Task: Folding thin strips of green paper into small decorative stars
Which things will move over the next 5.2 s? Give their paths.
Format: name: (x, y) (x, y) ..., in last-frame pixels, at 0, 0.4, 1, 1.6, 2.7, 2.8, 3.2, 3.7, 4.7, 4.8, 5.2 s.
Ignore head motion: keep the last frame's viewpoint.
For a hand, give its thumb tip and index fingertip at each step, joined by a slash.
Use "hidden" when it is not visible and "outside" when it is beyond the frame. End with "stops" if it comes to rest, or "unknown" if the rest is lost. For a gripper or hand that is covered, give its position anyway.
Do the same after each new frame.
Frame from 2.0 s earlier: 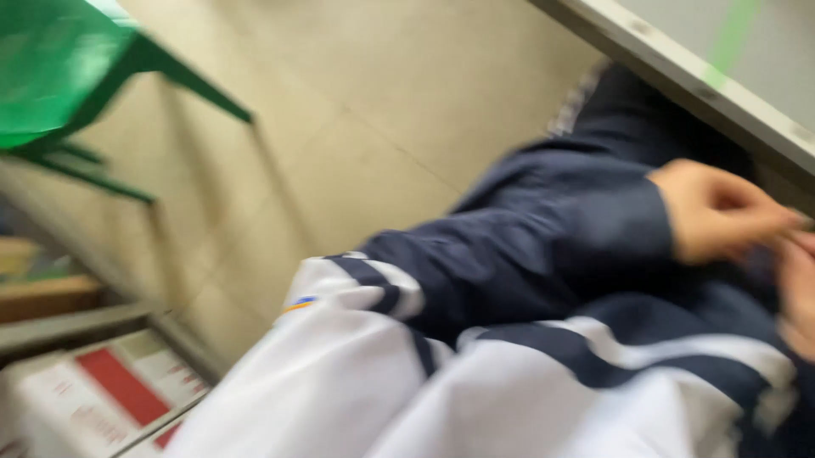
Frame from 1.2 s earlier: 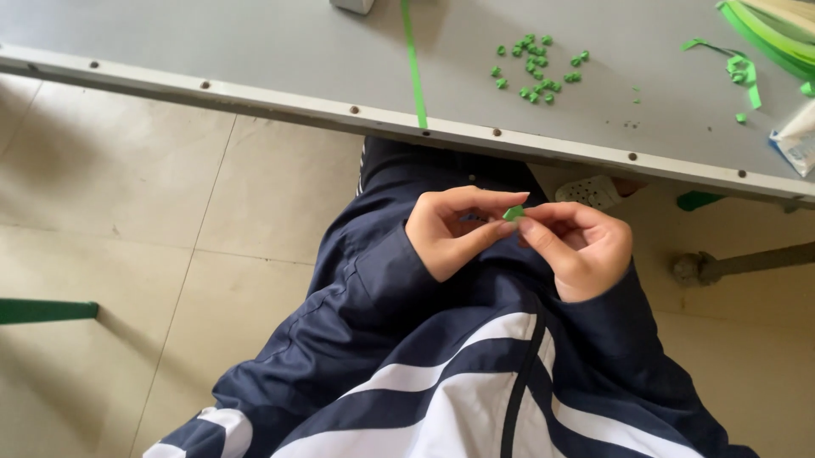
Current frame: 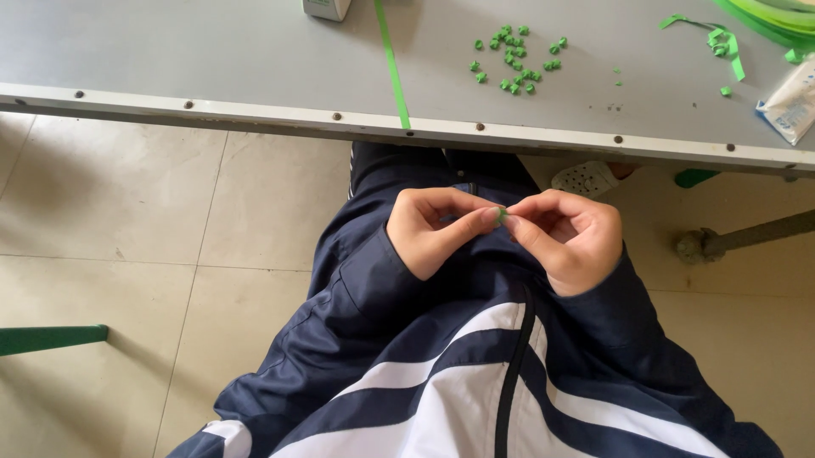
left hand: (498, 213)/(497, 202) (495, 210)/(494, 205) (503, 212)/(502, 203) (497, 209)/(500, 206) (503, 214)/(509, 206) (503, 215)/(509, 211) (503, 219)/(510, 213) (512, 234)/(514, 210) (509, 232)/(509, 209) (508, 233)/(509, 206) (507, 224)/(512, 203)
right hand: (507, 217)/(511, 212) (505, 219)/(510, 215) (501, 225)/(505, 219) (504, 220)/(512, 209) (509, 224)/(517, 218) (510, 226)/(517, 217) (513, 226)/(523, 214) (508, 231)/(528, 216) (510, 226)/(524, 217) (510, 223)/(523, 217) (511, 217)/(517, 214)

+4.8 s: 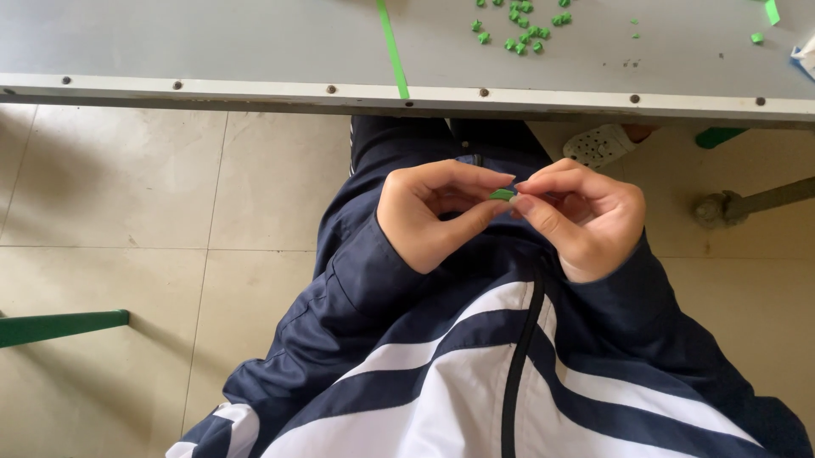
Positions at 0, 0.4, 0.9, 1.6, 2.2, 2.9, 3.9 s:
small folded green paper star: (503, 195) (505, 196) (504, 183) (507, 188) (517, 189) (509, 179) (513, 175)
left hand: (509, 210)/(509, 180) (507, 200)/(512, 177) (495, 180)/(507, 160) (504, 185)/(507, 170) (516, 186)/(519, 171) (501, 180)/(503, 166) (503, 182)/(505, 162)
right hand: (512, 198)/(525, 191) (513, 191)/(519, 188) (501, 190)/(519, 179) (511, 189)/(521, 190) (531, 180)/(538, 188) (521, 180)/(521, 173) (521, 185)/(523, 176)

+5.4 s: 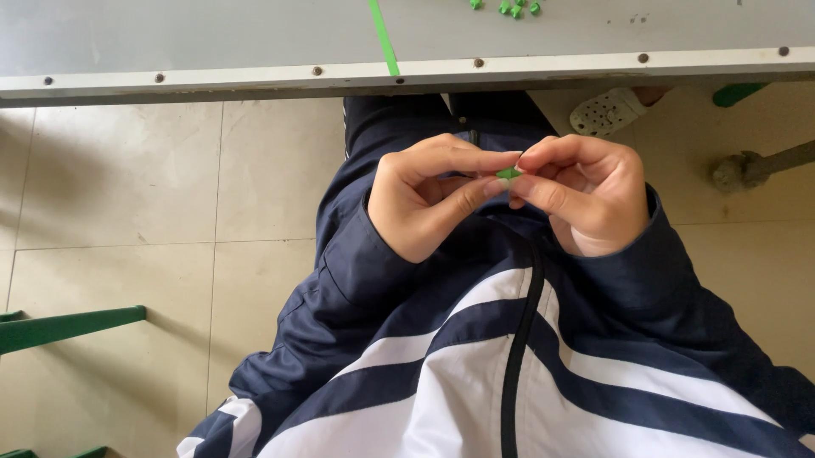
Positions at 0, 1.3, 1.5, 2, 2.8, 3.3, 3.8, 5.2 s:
left hand: (500, 181)/(510, 156) (505, 176)/(499, 153) (507, 180)/(501, 154) (495, 166)/(493, 145) (505, 179)/(499, 158) (504, 180)/(503, 158) (498, 171)/(498, 171) (500, 167)/(500, 163)
right hand: (515, 182)/(524, 165) (516, 181)/(525, 178) (515, 179)/(526, 176) (512, 170)/(517, 171) (518, 183)/(524, 184) (521, 177)/(529, 181) (507, 186)/(517, 186) (510, 174)/(517, 177)

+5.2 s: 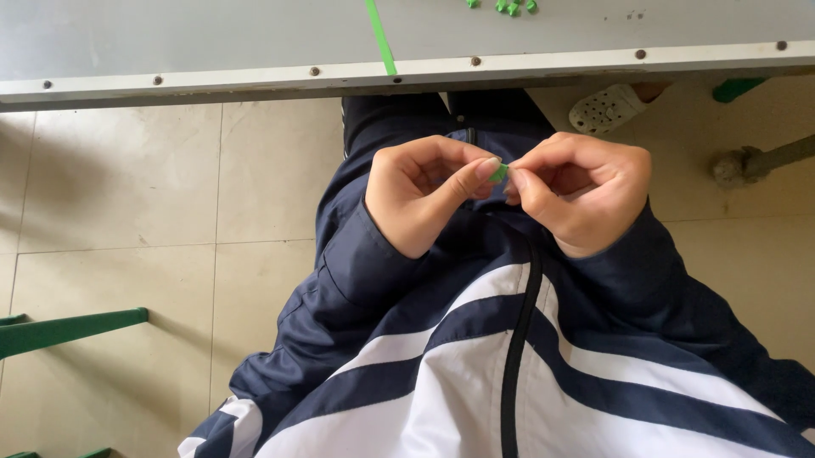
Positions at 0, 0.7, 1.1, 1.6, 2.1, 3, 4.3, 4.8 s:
small folded green paper star: (499, 173) (499, 174) (506, 167) (498, 166) (502, 159) (506, 189) (509, 195) (506, 201)
left hand: (497, 163)/(497, 159) (500, 163)/(499, 158) (506, 168)/(503, 157) (498, 164)/(495, 145) (507, 162)/(513, 144) (496, 200)/(494, 166) (495, 199)/(494, 189) (492, 199)/(490, 195)
right hand: (508, 170)/(514, 173) (508, 177)/(513, 178) (509, 168)/(515, 167) (500, 170)/(503, 164) (506, 161)/(509, 164) (496, 218)/(510, 177) (504, 214)/(519, 187) (502, 220)/(516, 193)

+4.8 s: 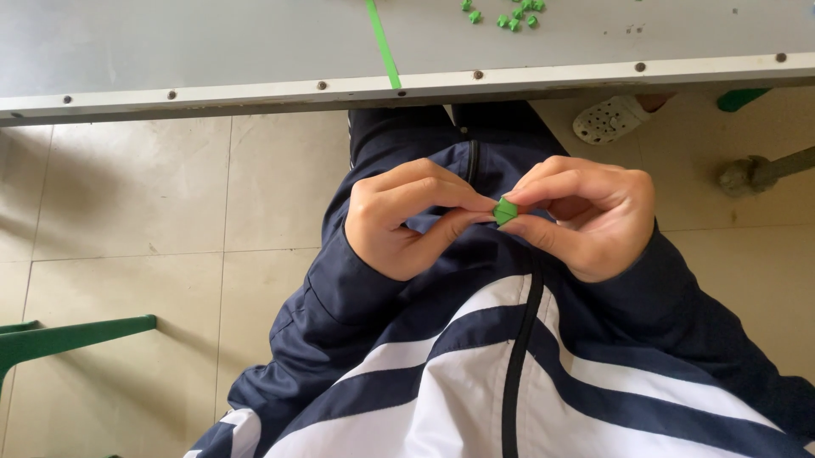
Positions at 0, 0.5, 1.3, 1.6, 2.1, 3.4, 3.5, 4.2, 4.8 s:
small folded green paper star: (504, 211) (504, 214) (503, 201) (500, 203) (495, 202) (500, 219) (500, 219) (502, 223) (499, 234)
left hand: (490, 209)/(488, 205) (489, 214)/(488, 209) (484, 212)/(490, 214) (482, 213)/(488, 215) (487, 208)/(482, 216) (485, 224)/(485, 217) (485, 224)/(485, 216) (488, 225)/(485, 221) (485, 231)/(487, 229)
right hand: (502, 230)/(514, 203) (499, 231)/(513, 206) (497, 212)/(516, 196) (495, 210)/(512, 198) (492, 206)/(504, 198) (499, 234)/(506, 211) (498, 234)/(505, 213) (496, 238)/(507, 216) (496, 246)/(502, 226)

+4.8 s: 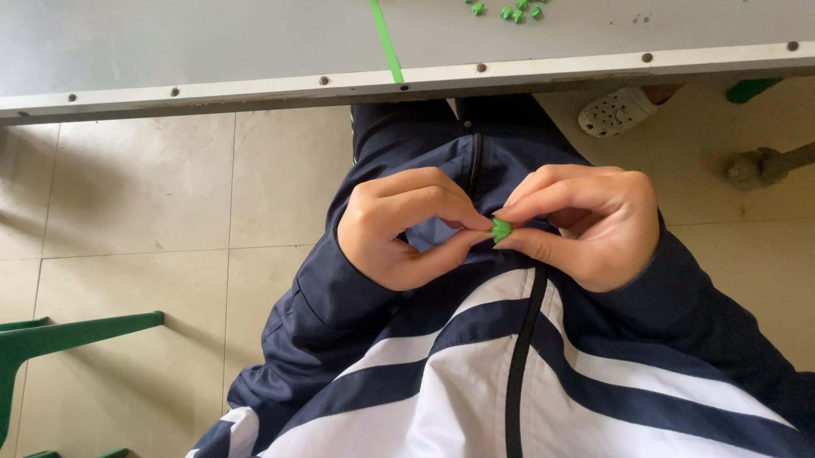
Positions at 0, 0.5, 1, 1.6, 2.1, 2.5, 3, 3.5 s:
small folded green paper star: (500, 230) (504, 220) (498, 212) (494, 224) (507, 219) stops
right hand: (497, 243)/(503, 223) (496, 236)/(512, 212) (489, 212)/(508, 208) (486, 231)/(496, 214) (496, 237)/(517, 215) (494, 240)/(511, 218) (489, 243)/(509, 220) (513, 237)/(513, 210)

